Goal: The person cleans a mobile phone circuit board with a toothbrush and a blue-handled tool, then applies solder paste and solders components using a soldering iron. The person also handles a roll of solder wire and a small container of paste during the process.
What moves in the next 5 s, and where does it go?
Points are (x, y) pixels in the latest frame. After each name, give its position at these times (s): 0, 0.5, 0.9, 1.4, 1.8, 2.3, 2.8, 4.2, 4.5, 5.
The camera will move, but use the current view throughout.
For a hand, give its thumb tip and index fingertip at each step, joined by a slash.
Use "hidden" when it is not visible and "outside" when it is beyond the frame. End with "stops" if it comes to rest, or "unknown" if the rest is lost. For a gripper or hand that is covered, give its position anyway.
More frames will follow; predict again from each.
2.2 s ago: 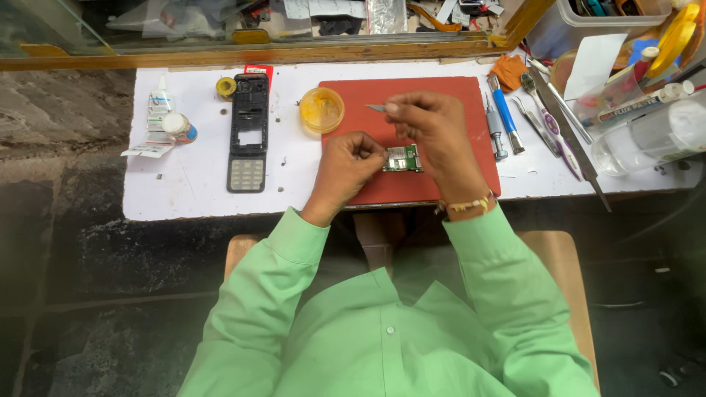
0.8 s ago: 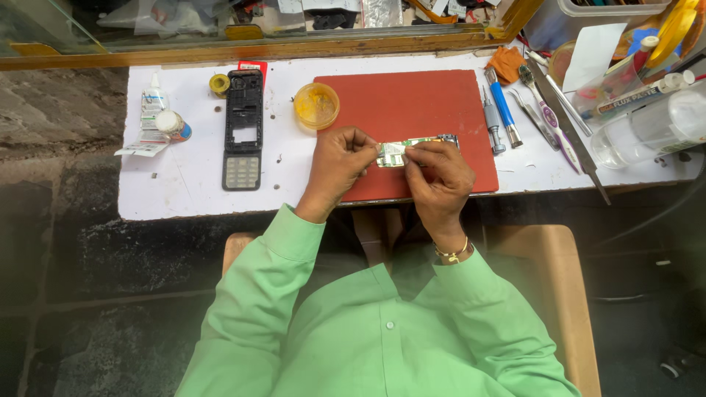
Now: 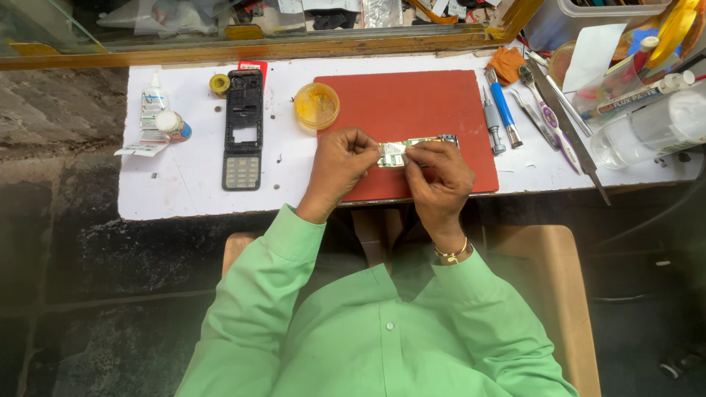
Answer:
small metal scalpel blade: (400, 154) (399, 154) (400, 145) (437, 96) (442, 99) stops
yellow solder wire spool: (219, 84) (219, 84) (219, 84) (219, 84) (219, 84) (219, 84) (219, 84) (400, 80) (381, 141) (379, 146)
left hand: (377, 150)/(377, 153) (377, 151)/(376, 152) (377, 150)/(376, 151) (378, 145)/(373, 149) (368, 141)/(367, 146) (358, 147)/(357, 146) (377, 162)/(371, 162) (356, 127)/(356, 126) (365, 135)/(366, 132) (376, 147)/(371, 148)
right hand: (407, 157)/(409, 149) (407, 157)/(407, 149) (410, 154)/(411, 145) (440, 95)/(450, 92) (543, 110)/(542, 109) outside outside (395, 86)/(406, 46) (379, 149)/(391, 95) (392, 132)/(390, 108)

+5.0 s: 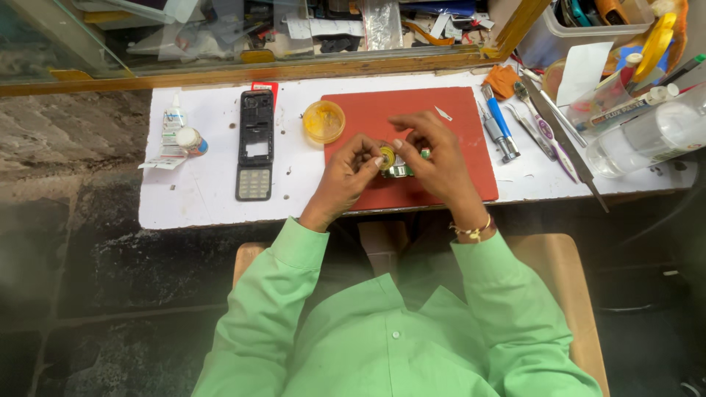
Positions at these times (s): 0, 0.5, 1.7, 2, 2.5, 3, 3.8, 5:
yellow solder wire spool: (385, 158) (386, 159) (384, 162) (382, 160) (388, 169) (391, 167) (326, 111) (399, 109)
left hand: (382, 159)/(377, 160) (380, 161)/(378, 160) (381, 163)/(375, 163) (376, 161)/(371, 160) (384, 170)/(381, 168) (376, 162)/(373, 161) (386, 183)/(388, 174) (384, 166)/(381, 167)
right hand: (397, 145)/(394, 122) (401, 146)/(400, 144) (402, 156)/(401, 150) (421, 151)/(420, 150) (397, 177)/(386, 154) (408, 173)/(404, 163) (328, 120)/(319, 100) (402, 104)/(400, 97)

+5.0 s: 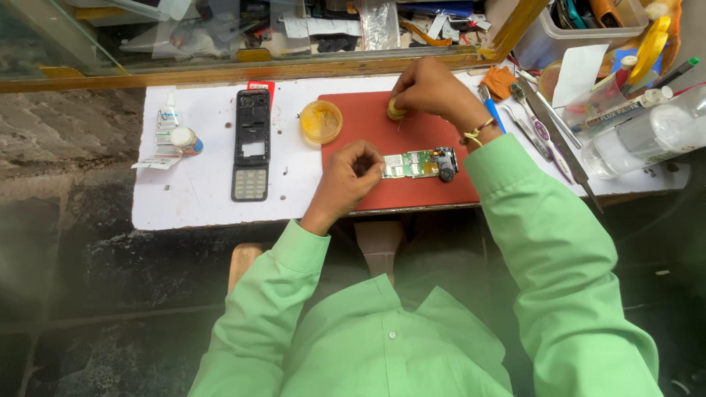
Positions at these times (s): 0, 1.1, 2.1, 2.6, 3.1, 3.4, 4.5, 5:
black soldering iron: hidden hidden hidden hidden hidden (523, 146) (508, 145) (510, 201)
left hand: (382, 167)/(379, 168) (364, 156)/(360, 156) (358, 157)/(355, 155) (353, 163)/(352, 159) (362, 167)/(360, 168) stops
right hand: (399, 104)/(398, 98) outside outside outside outside (536, 147)/(516, 135) (491, 135)/(482, 142) (489, 187)/(491, 171)

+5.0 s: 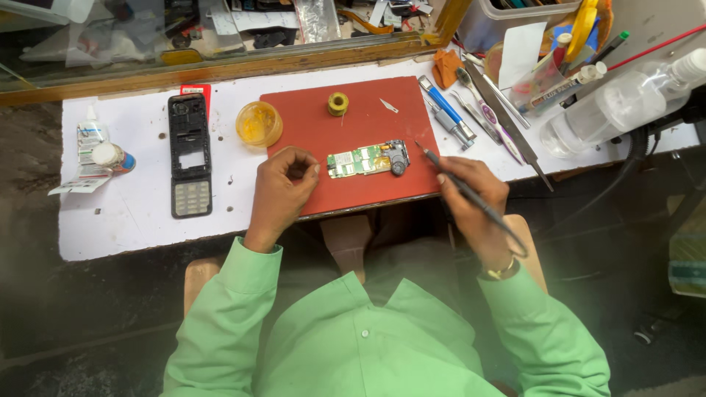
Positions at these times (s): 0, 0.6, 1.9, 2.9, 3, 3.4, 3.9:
black soldering iron: (463, 189) (446, 222) (485, 235) (562, 242) (705, 258) outside outside
left hand: (317, 167)/(314, 167) (316, 166)/(313, 168) (315, 167)/(314, 167) (312, 168)/(310, 166) (310, 168)/(307, 168) (283, 168)/(282, 163) (267, 164)/(266, 165)
right hand: (442, 176)/(442, 160) (437, 208)/(428, 199) (478, 219)/(471, 219) (554, 227)/(555, 224) (696, 244)/outside outside outside

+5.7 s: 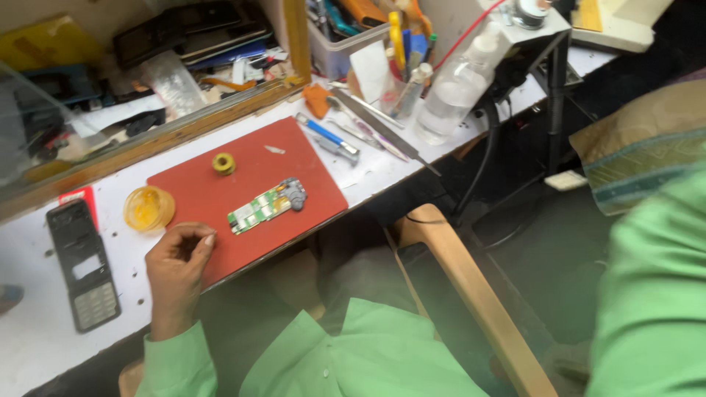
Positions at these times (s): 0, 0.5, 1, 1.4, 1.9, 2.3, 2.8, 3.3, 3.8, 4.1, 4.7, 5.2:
black soldering iron: hidden hidden hidden (500, 172) (302, 166) (302, 164) (301, 165) (303, 160) (327, 150) (340, 228) (313, 249) (311, 248)
left hand: (211, 237)/(209, 233) (321, 350)/(314, 343) outside (405, 323)/(409, 319) (224, 227)/(224, 230) (223, 228)/(226, 231) (222, 228)/(225, 230) (220, 228)/(225, 227) (222, 226)/(226, 228) (230, 232)/(226, 230) (235, 235)/(230, 232) (235, 234)/(231, 231)

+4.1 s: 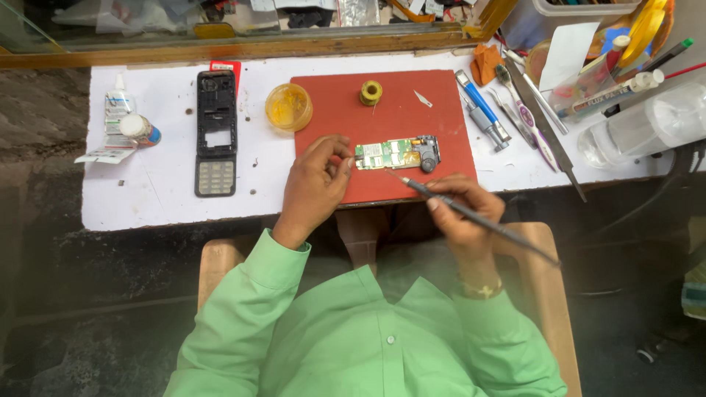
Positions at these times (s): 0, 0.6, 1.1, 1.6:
black soldering iron: (458, 207) (428, 216) stops
right hand: (432, 200)/(436, 187) (407, 203)/(409, 189) stops

